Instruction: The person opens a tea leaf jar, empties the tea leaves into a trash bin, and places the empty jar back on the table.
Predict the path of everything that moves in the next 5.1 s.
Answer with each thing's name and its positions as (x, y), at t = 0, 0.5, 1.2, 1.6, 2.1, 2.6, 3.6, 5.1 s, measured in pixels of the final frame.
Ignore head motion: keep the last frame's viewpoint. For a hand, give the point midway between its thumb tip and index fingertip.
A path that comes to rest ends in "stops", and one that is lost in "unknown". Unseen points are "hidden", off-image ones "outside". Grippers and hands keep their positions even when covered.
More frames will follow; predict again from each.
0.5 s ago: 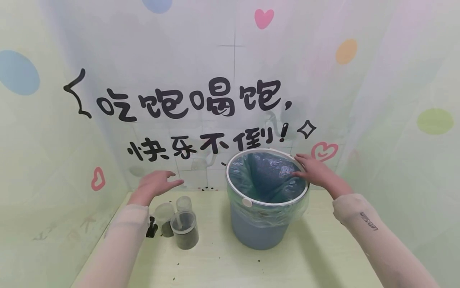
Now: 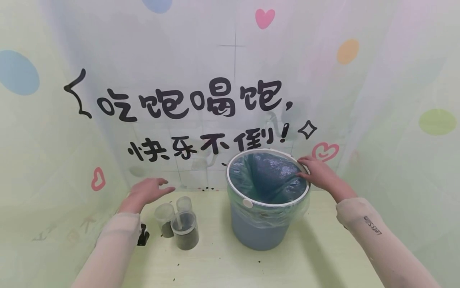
left hand: (165, 185) (161, 193) (152, 203) (150, 207) (146, 211) (149, 219) (159, 223) (161, 221)

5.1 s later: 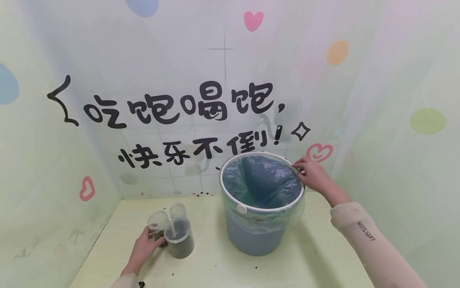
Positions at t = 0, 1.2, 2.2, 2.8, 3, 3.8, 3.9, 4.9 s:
clear jar with a little tea: (160, 229) (153, 223) (152, 213) (153, 206) (155, 204) (164, 196) (165, 195) (173, 192)
clear plastic jar lid: (158, 219) (150, 213) (146, 202) (148, 196) (149, 194) (159, 186) (160, 185) (170, 181)
left hand: (154, 229) (149, 223) (146, 212) (148, 205) (149, 203) (159, 194) (160, 194) (168, 191)

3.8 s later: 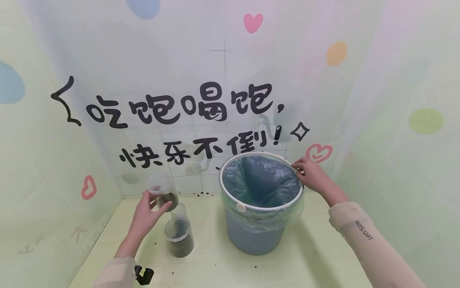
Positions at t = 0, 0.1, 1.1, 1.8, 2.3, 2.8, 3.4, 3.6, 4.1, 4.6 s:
clear jar with a little tea: (164, 195) (165, 194) (173, 190) (178, 188) (182, 185) (184, 183) (189, 181) (191, 180) (203, 178) (210, 180)
clear plastic jar lid: (160, 185) (160, 184) (170, 180) (177, 176) (184, 172) (189, 170) (196, 168) (200, 168) (215, 167) (223, 171)
left hand: (159, 193) (160, 193) (168, 190) (173, 188) (176, 186) (179, 184) (183, 182) (185, 181) (197, 180) (202, 181)
right hand: (288, 170) (288, 170) (288, 170) (288, 170) (288, 170) (288, 170) (288, 170) (287, 168) (263, 160) (242, 160)

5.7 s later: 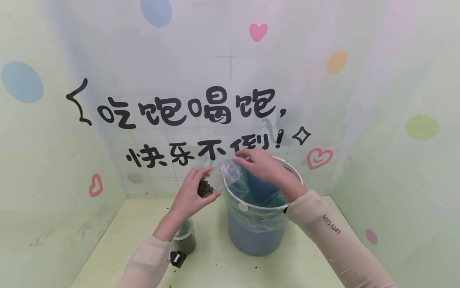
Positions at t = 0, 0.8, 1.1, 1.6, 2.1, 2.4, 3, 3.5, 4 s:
right hand: (227, 159) (215, 168) (218, 169) (221, 167) (222, 170) (223, 171) (221, 164) (221, 161) (220, 165)

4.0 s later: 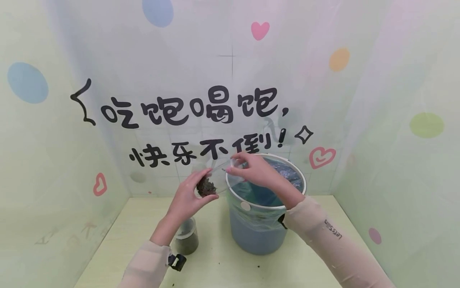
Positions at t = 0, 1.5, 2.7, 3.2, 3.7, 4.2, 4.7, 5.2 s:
clear plastic jar lid: (235, 169) (239, 171) (240, 173) stops

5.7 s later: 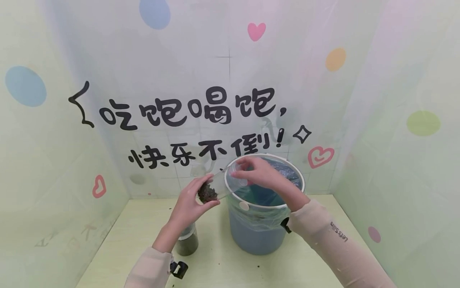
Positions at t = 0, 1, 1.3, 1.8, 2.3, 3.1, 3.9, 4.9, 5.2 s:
clear plastic jar lid: (240, 174) (244, 172) (249, 172) (255, 171) (262, 171) (276, 170) (290, 171) (312, 176) (315, 178)
right hand: (227, 169) (232, 167) (235, 167) (241, 165) (249, 165) (261, 166) (275, 165) (298, 169) (301, 172)

